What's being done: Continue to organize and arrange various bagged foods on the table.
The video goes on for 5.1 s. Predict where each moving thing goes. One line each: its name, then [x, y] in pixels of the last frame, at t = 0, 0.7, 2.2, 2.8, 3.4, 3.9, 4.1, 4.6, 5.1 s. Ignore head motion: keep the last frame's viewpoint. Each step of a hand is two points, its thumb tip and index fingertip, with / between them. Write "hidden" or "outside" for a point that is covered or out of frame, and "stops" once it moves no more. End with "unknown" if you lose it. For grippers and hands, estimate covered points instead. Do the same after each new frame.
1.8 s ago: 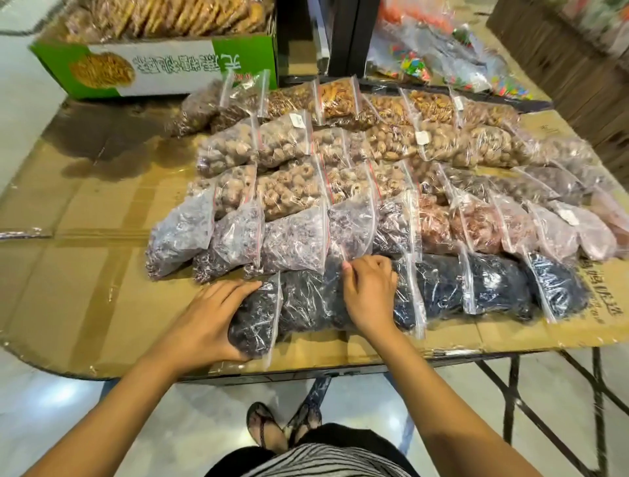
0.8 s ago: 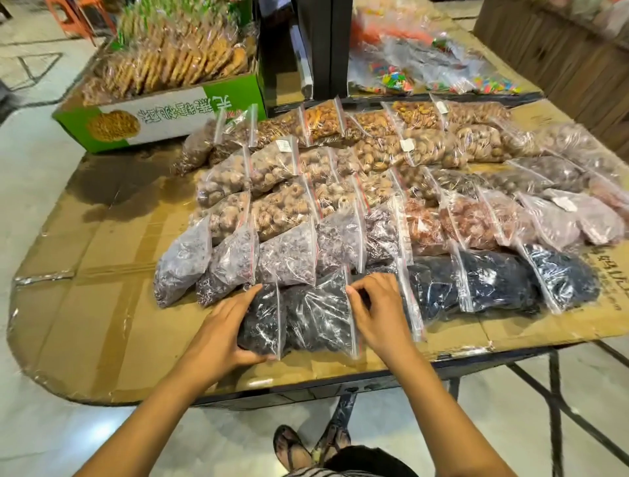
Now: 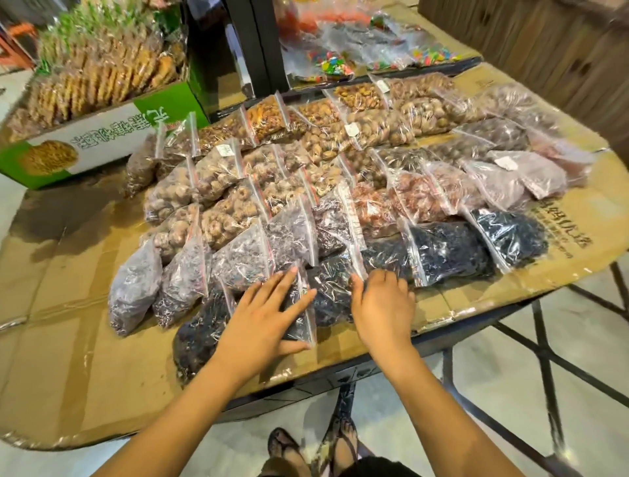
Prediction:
bag of purple dried fruit: [242, 259] [242, 259] [241, 254] [236, 247] [234, 246] [247, 246] [226, 239] [248, 247] [248, 247]
bag of pale round nuts: [170, 194] [170, 194] [170, 194] [170, 194] [170, 194] [170, 194] [170, 194] [152, 195] [176, 196]
bag of tan round nuts: [172, 232] [172, 232] [172, 232] [172, 232] [172, 232] [172, 232] [172, 232] [172, 232] [156, 235]
left hand: [314, 344]/[310, 288] [195, 309]/[183, 252] [124, 329]/[126, 254] [128, 333]/[136, 260] [201, 264]/[203, 256] [197, 247]/[204, 238] [148, 242]/[163, 226] [68, 214]/[91, 197] [120, 198]/[147, 175]
right hand: [359, 275]/[373, 281] [370, 272]/[377, 271] [249, 246]/[271, 245] [259, 238]/[262, 240] [296, 221]/[293, 231] [244, 237]/[269, 233] [173, 258]/[200, 258] [63, 270]/[92, 274] [112, 237]/[137, 255]

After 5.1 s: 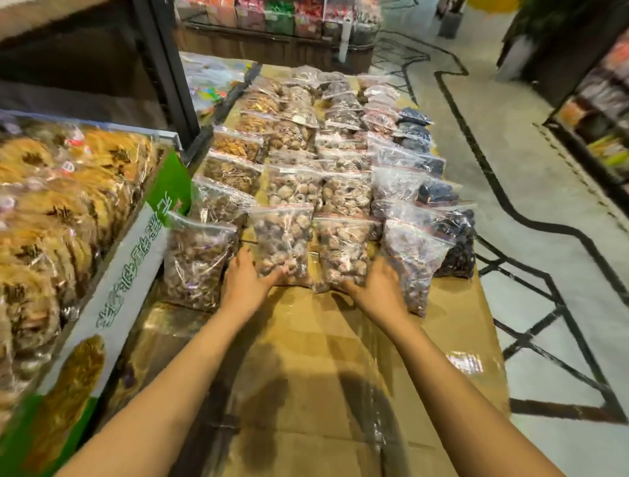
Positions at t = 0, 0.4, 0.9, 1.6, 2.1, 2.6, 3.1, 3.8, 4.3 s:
bag of pale round nuts: [283, 241] [284, 241] [289, 224] [280, 231] [280, 231] [280, 231] [280, 231] [280, 234] [286, 231]
bag of tan round nuts: [344, 251] [340, 245] [345, 222] [334, 235] [334, 235] [334, 235] [334, 235] [336, 241] [341, 240]
left hand: [285, 266]/[248, 247] [295, 255]/[264, 238] [294, 236]/[271, 222] [302, 166]/[296, 168] [301, 151]/[286, 154] [279, 150]/[281, 153] [300, 154]/[278, 154] [300, 248]/[262, 220] [311, 250]/[271, 206]
right hand: [340, 279]/[374, 258] [322, 259]/[360, 247] [324, 238]/[354, 223] [340, 176]/[345, 178] [341, 173]/[343, 178] [340, 173]/[340, 178] [341, 174]/[343, 180] [326, 260]/[363, 254] [322, 263]/[361, 250]

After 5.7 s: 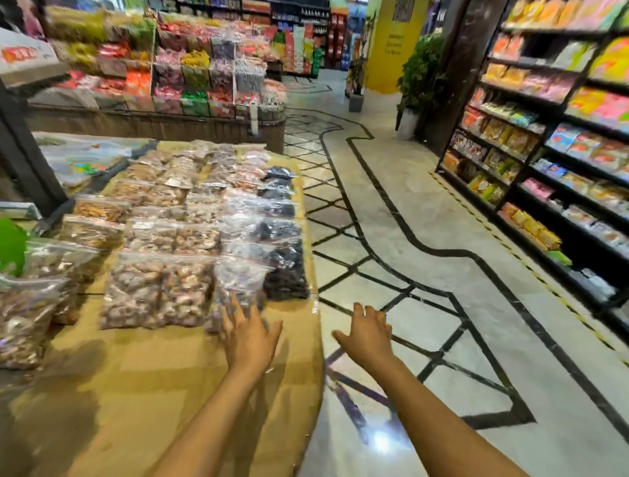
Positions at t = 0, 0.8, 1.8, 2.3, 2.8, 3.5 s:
left hand: [280, 318]/[252, 295] [333, 212]/[304, 198] [277, 145]/[250, 146] [266, 154]/[244, 156] [262, 137]/[243, 145] [261, 149]/[253, 153]
right hand: [332, 328]/[357, 303] [359, 230]/[368, 223] [290, 156]/[285, 150] [263, 153]/[242, 146] [267, 154]/[249, 153] [267, 154]/[246, 152]

